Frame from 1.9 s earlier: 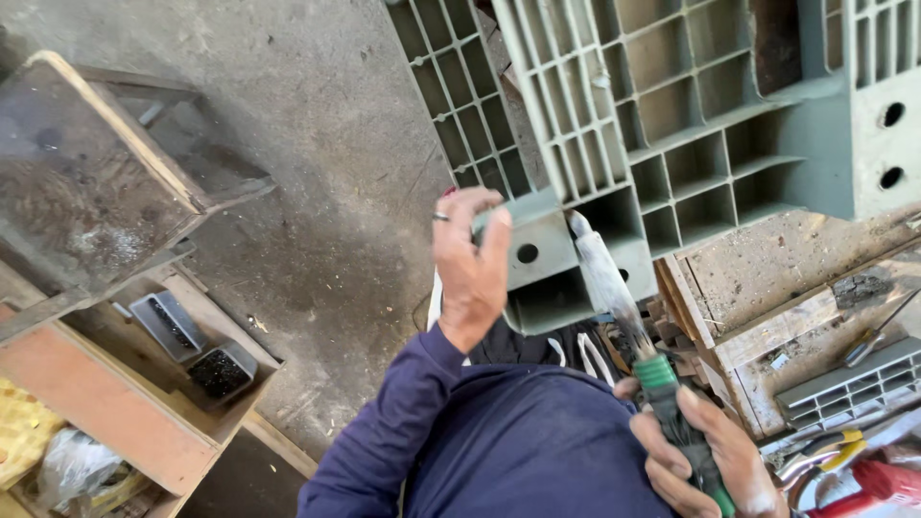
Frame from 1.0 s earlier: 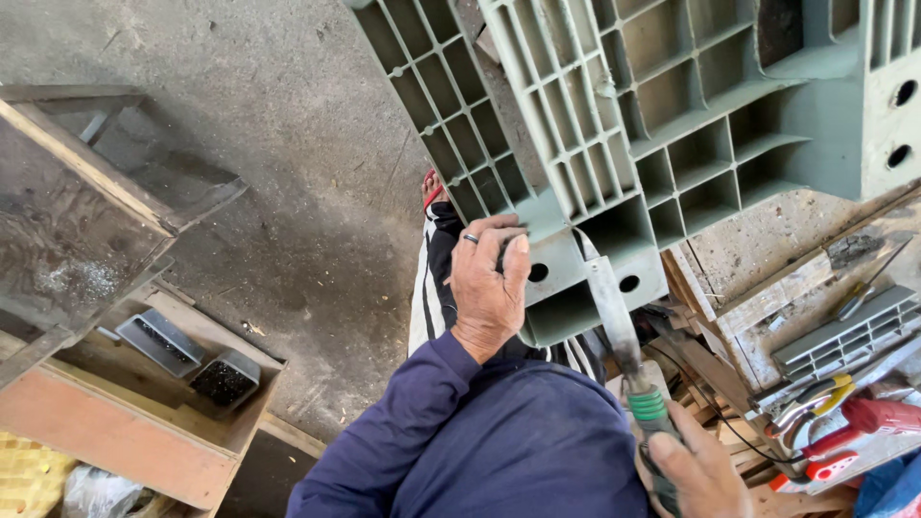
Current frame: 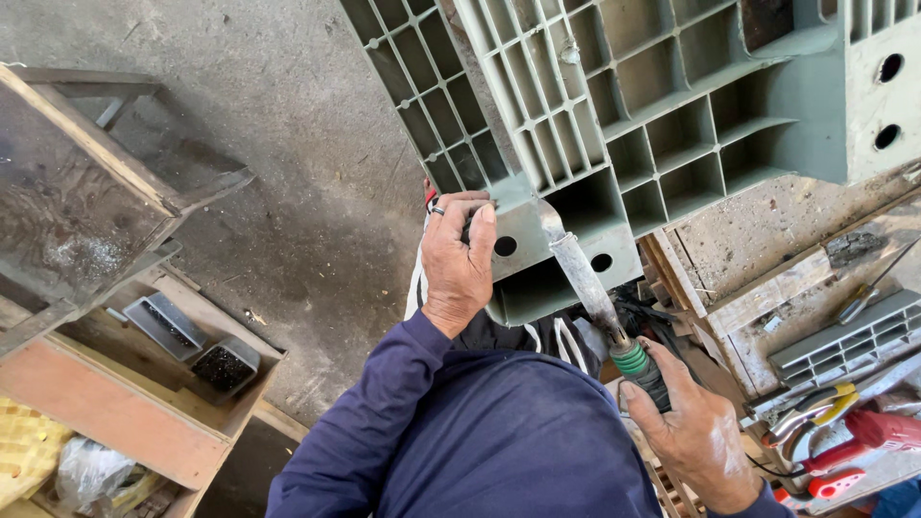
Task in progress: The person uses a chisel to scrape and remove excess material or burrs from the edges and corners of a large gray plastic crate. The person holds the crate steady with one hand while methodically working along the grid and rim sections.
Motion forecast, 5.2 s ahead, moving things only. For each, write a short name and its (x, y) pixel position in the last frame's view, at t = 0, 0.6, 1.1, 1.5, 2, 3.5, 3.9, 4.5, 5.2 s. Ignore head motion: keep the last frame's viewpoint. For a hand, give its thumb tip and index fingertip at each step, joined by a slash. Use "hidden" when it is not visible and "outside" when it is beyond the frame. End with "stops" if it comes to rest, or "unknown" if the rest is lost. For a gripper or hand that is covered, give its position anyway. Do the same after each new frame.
green-handled soldering iron with flat chisel tip: (607, 322) (636, 314) (631, 327) (653, 325) (644, 306) (652, 311) (655, 311) (691, 295) (686, 237)
left hand: (487, 212)/(485, 210) (508, 206)/(499, 208) (670, 86)/(645, 74) (664, 99)/(589, 117) (653, 93)/(590, 118) (646, 89)/(584, 117) (647, 86)/(590, 105) (654, 81)/(603, 95) (647, 74)/(598, 95)
right hand: (628, 387)/(650, 338) (665, 376)/(685, 322) (652, 389)/(676, 333) (674, 391)/(692, 338) (700, 408)/(683, 373) (700, 386)/(702, 347) (708, 382)/(702, 340) (761, 354)/(750, 290) (784, 291)/(747, 213)

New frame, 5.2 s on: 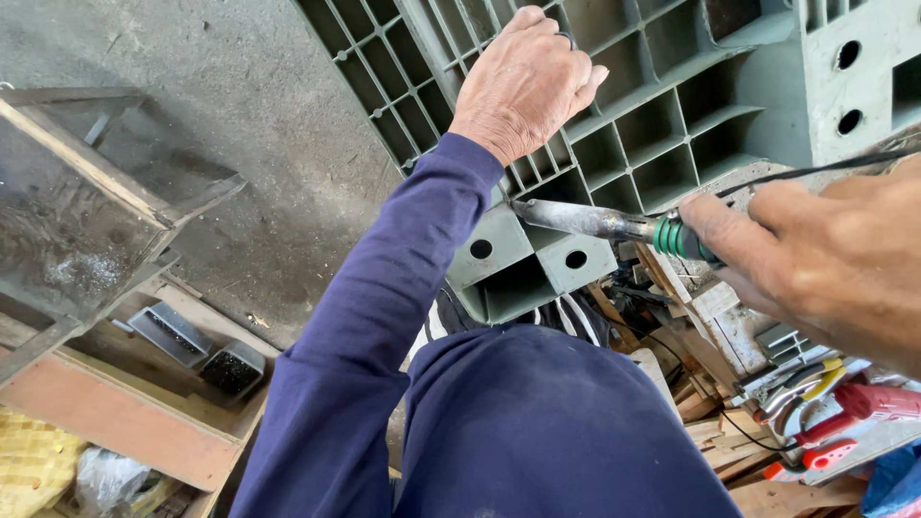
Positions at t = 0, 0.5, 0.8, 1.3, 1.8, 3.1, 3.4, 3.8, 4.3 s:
green-handled soldering iron with flat chisel tip: (645, 230) (658, 305) (585, 355) (577, 340) (517, 352) (362, 312) (377, 320) (383, 322) (376, 316)
left hand: (602, 72)/(557, 94) (607, 73)/(557, 81) (608, 85)/(560, 94) (615, 80)/(561, 93) (631, 113)/(578, 115) (536, 187)/(534, 158) (531, 185)/(520, 153) stops
right hand: (735, 279)/(700, 206) (702, 389)/(702, 320) (614, 414)/(568, 386) (616, 376)/(559, 370) (539, 400)/(487, 375) (292, 345)/(361, 361) (304, 364)/(374, 375) (312, 370)/(368, 377) (308, 358)/(350, 387)

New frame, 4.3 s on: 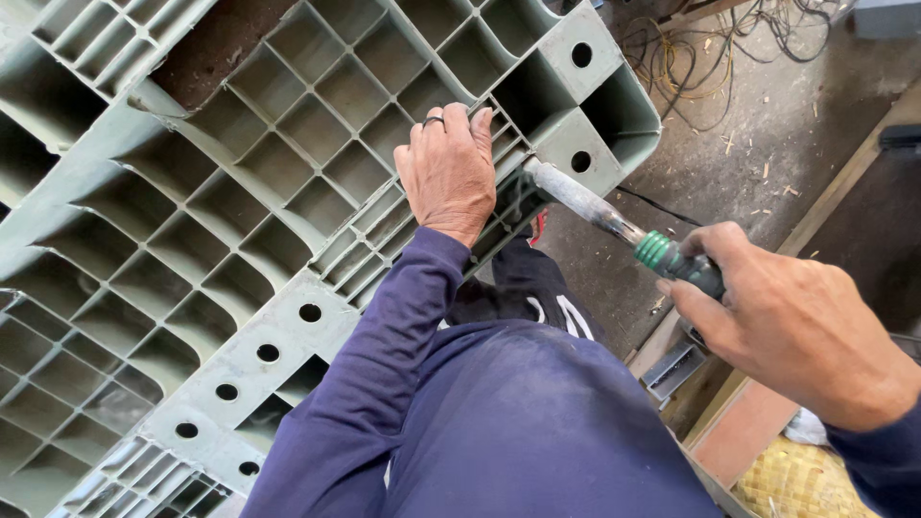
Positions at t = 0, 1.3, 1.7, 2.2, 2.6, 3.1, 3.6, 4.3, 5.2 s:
green-handled soldering iron with flat chisel tip: (635, 237) (639, 240) (685, 263) (596, 284) (588, 288) (633, 251) (777, 45) outside outside
left hand: (488, 112)/(465, 125) (486, 115)/(462, 126) (487, 114)/(465, 123) (489, 115)/(468, 124) (487, 114)/(469, 121) (469, 106)/(464, 101) (435, 150)/(419, 137) (403, 211)/(401, 158) (394, 218)/(439, 197)
right hand: (676, 294)/(710, 254) (683, 301)/(725, 261) (685, 345)/(659, 305) (625, 311)/(580, 322) (619, 311)/(571, 324) (666, 291)/(616, 295) (829, 102)/(810, 48) (678, 10)/outside outside

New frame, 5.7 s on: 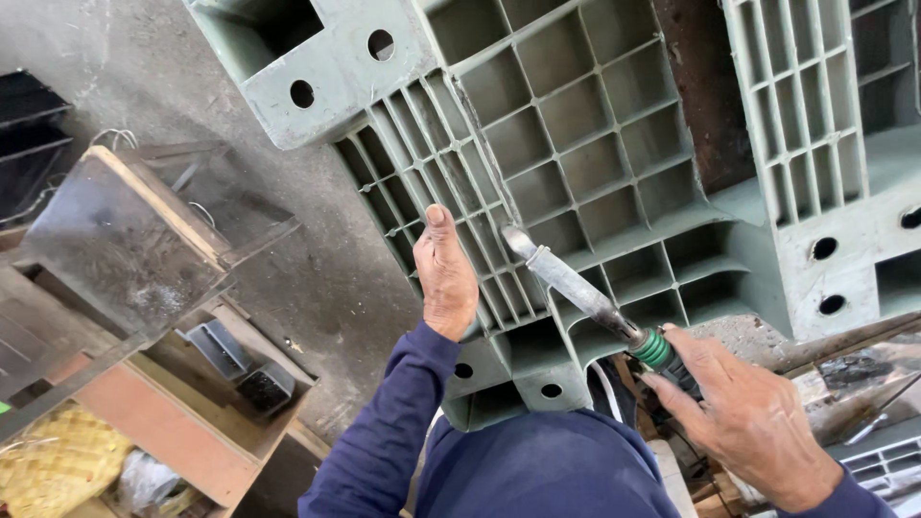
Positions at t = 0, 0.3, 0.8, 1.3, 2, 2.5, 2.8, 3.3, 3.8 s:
green-handled soldering iron with flat chisel tip: (630, 334) (661, 308) (675, 307) (682, 325) (582, 361) (548, 361) (543, 365) (579, 380) (620, 349)
left hand: (433, 214)/(449, 247) (433, 216)/(450, 249) (437, 210)/(453, 246) (432, 214)/(455, 246) (422, 214)/(467, 218) (408, 144)/(441, 184) (400, 151)/(441, 174) (409, 158)/(446, 181) (425, 169)/(455, 181)
right hand: (661, 388)/(674, 327) (690, 349)/(702, 286) (708, 351)/(724, 304) (723, 360)/(715, 364) (619, 392)/(559, 392) (585, 390)/(527, 391) (581, 397)/(524, 391) (586, 454)/(618, 397) (688, 454)/(634, 394)

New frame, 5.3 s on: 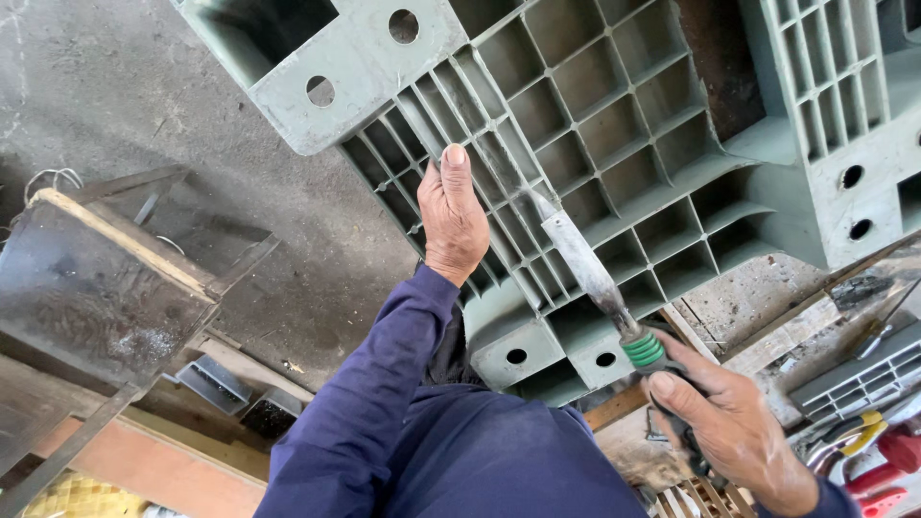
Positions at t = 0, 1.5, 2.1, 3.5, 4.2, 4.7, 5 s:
green-handled soldering iron with flat chisel tip: (629, 328) (552, 322) (796, 341) (692, 343) (652, 387) (655, 401) (656, 398)
left hand: (451, 142)/(476, 163) (452, 139)/(473, 169) (487, 197)/(417, 176) (505, 351)/(460, 324) (488, 349)/(466, 313) stops
right hand: (660, 379)/(642, 337) (554, 390)/(560, 343) (758, 407)/(779, 358) (721, 411)/(716, 343) (695, 455)/(683, 381) (698, 475)/(685, 399) (702, 473)/(684, 393)

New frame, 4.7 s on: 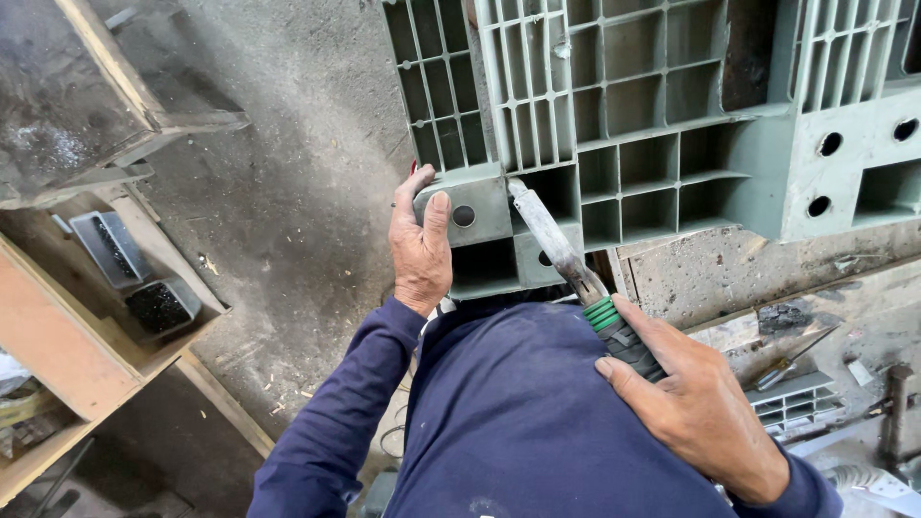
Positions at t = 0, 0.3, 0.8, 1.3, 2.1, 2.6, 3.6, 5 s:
green-handled soldering iron with flat chisel tip: (589, 292) (590, 290) (579, 322) (557, 363) (516, 330) (522, 317) (604, 306) (659, 281)
left hand: (442, 198)/(429, 172) (441, 196)/(429, 171) (438, 191)/(432, 170) (439, 190)/(448, 177) (480, 179)/(488, 170) (472, 178)/(474, 154) (488, 188)/(470, 161) (551, 298)/(573, 276)
right hand: (606, 369)/(618, 299) (611, 367)/(618, 294) (585, 393)/(605, 333) (524, 420)/(550, 372) (505, 394)/(534, 344) (511, 384)/(541, 336) (620, 410)/(614, 336) (692, 383)/(689, 298)

